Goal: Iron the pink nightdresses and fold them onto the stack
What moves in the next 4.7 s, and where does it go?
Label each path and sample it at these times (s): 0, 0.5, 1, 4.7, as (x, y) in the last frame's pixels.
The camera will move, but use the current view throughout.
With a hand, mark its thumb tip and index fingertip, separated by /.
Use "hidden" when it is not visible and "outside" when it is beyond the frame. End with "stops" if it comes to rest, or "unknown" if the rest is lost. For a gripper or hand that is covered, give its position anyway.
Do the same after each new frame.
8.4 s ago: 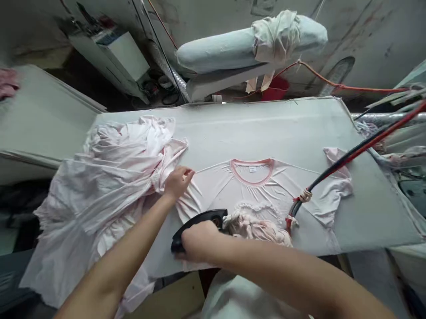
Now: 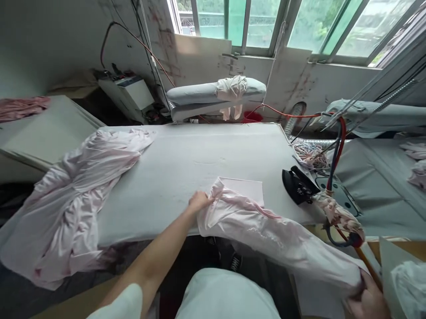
pink nightdress with heart: (273, 232) (219, 190) (209, 155) (197, 215)
left hand: (213, 198)/(207, 203) (86, 116)/(93, 120) (179, 162)/(179, 168) (154, 223)/(156, 227)

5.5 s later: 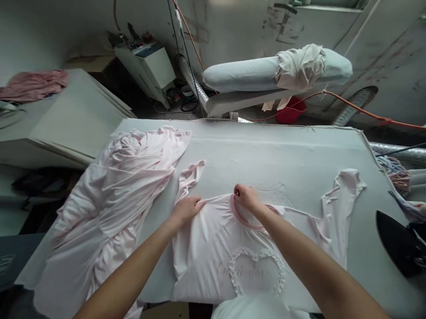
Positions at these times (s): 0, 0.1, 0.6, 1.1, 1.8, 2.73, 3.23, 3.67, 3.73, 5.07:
black steam iron: (403, 246) (403, 246) (403, 246) (403, 246) (403, 246) (403, 246) (403, 246) (412, 251) (414, 252) (257, 221)
pink nightdress with heart: (253, 253) (253, 253) (264, 246) (262, 247) (259, 248) (265, 247) (273, 244) (271, 247) (272, 244) (256, 251)
left hand: (205, 201)/(198, 207) (213, 198)/(210, 202) (285, 199)/(281, 203) (282, 212)/(279, 213) (287, 220)/(278, 218) (283, 208)/(277, 205) (280, 194)/(277, 196) (277, 192)/(274, 194) (277, 192)/(274, 194) (234, 193)/(230, 196)
right hand: (238, 196)/(235, 195) (252, 193)/(248, 190) (313, 223)/(320, 223) (356, 273)/(352, 264) (302, 262)/(311, 247) (349, 253)/(366, 241) (355, 221)/(355, 219) unknown

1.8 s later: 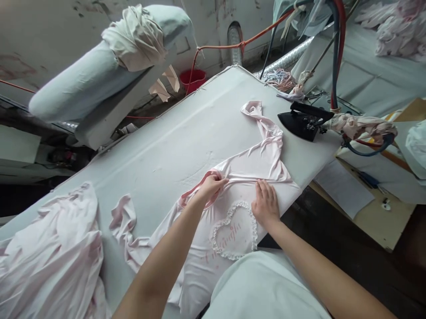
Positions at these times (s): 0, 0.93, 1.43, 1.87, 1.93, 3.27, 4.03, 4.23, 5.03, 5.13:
black steam iron: (303, 121) (303, 121) (303, 121) (301, 126) (300, 128) (218, 198) (249, 154) (249, 149) stops
pink nightdress with heart: (226, 217) (228, 212) (236, 203) (238, 205) (238, 202) (227, 220) (236, 212) (235, 214) (229, 217) (229, 217)
left hand: (226, 179)/(220, 184) (222, 172)/(216, 174) (212, 164)/(213, 166) (210, 164)/(210, 167) (210, 164)/(210, 167) (175, 198)/(176, 203) (201, 213)/(203, 207) (200, 212)/(203, 210) (185, 244)/(159, 247) (180, 242)/(155, 247)
right hand: (256, 196)/(255, 181) (276, 162)/(279, 145) (267, 137)/(269, 135) unknown

